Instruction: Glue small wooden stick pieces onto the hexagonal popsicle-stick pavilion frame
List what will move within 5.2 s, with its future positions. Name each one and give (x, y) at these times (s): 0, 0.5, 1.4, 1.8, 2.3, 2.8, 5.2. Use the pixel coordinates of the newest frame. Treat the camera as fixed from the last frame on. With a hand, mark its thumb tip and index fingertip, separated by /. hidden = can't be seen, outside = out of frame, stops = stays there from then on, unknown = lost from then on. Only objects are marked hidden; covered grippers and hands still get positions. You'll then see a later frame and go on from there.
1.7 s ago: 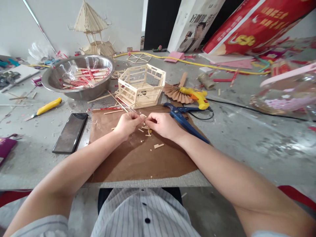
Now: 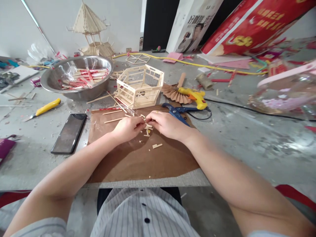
yellow hot glue gun: (197, 97) (197, 97) (219, 71) (195, 81) (167, 102) (161, 106) hidden
left hand: (144, 125)/(145, 126) (135, 116)/(134, 122) (135, 116)/(134, 121) (134, 113)/(133, 117) (132, 112)/(131, 115) (133, 112)/(132, 116) (134, 113)/(133, 118)
right hand: (149, 122)/(146, 124) (180, 104)/(184, 106) (202, 88)/(208, 86) (184, 99)/(183, 89) (157, 112)/(163, 112) (153, 116)/(154, 109) unknown

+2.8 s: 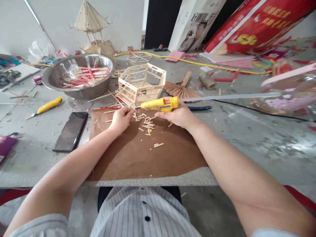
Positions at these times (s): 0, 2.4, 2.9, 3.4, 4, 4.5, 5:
yellow hot glue gun: (163, 105) hidden (199, 95) stops

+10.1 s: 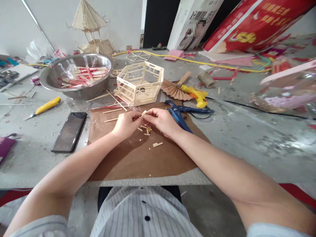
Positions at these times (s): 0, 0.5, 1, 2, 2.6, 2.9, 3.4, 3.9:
short wooden stick piece: (144, 113) (143, 114) (139, 110) (135, 136) stops
short wooden stick piece: (145, 113) (144, 115) (140, 111) (136, 138) stops
left hand: (142, 119)/(145, 118) (142, 119)/(144, 121) (139, 113)/(139, 118) (133, 138)/(128, 141) (134, 136)/(129, 139) (135, 127)/(134, 130) (135, 125)/(136, 125) (135, 128)/(138, 128)
right hand: (142, 116)/(143, 118) (141, 118)/(144, 116) (151, 109)/(151, 106) (158, 114)/(156, 113) (150, 124)/(150, 126) (151, 124)/(151, 125) (148, 126)/(147, 127) (150, 124)/(149, 125)

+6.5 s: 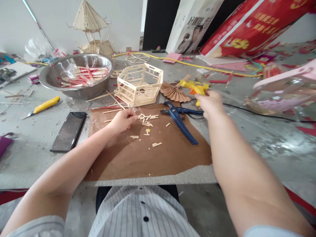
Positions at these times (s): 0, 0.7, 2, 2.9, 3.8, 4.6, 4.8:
yellow hot glue gun: (197, 88) (204, 79) (193, 83) (192, 83) (164, 98) (165, 97) (162, 100)
short wooden stick piece: hidden hidden hidden hidden (146, 109) (147, 115) (147, 116)
left hand: (137, 118)/(134, 120) (136, 123)/(139, 125) (146, 118)/(145, 119) (147, 116)/(147, 116) (145, 112)/(144, 115) (147, 116)/(144, 115) (148, 114)/(146, 115)
right hand: (193, 94)/(193, 94) (185, 92)/(188, 87) (176, 96)/(179, 90) (176, 95)/(178, 90) (152, 112)/(151, 104) (153, 111)/(152, 106) (151, 114)/(153, 110)

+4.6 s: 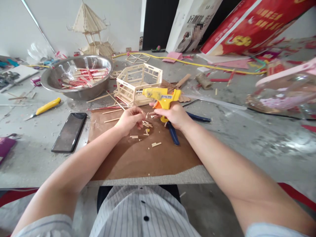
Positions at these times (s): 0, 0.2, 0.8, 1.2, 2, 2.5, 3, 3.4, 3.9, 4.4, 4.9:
yellow hot glue gun: (163, 97) (160, 100) (157, 100) (158, 100) (163, 95) (161, 98) (166, 94) (176, 91) (169, 96) stops
short wooden stick piece: (147, 115) (147, 116) (149, 115) (149, 114) (150, 113) (150, 116) (139, 106) (137, 104) (135, 102) stops
left hand: (146, 116)/(143, 115) (147, 114)/(145, 115) (151, 115)/(149, 116) (152, 114)/(150, 116) (148, 116)/(149, 116) (150, 119)/(151, 119) (138, 108)/(137, 114) (136, 105)/(134, 111) stops
right hand: (152, 111)/(151, 106) (150, 114)/(152, 110) (148, 116)/(151, 111) (148, 117)/(150, 111) (152, 115)/(154, 109) (151, 117)/(152, 110) (155, 111)/(156, 103) (167, 101)/(166, 101) (161, 104)/(163, 106) stops

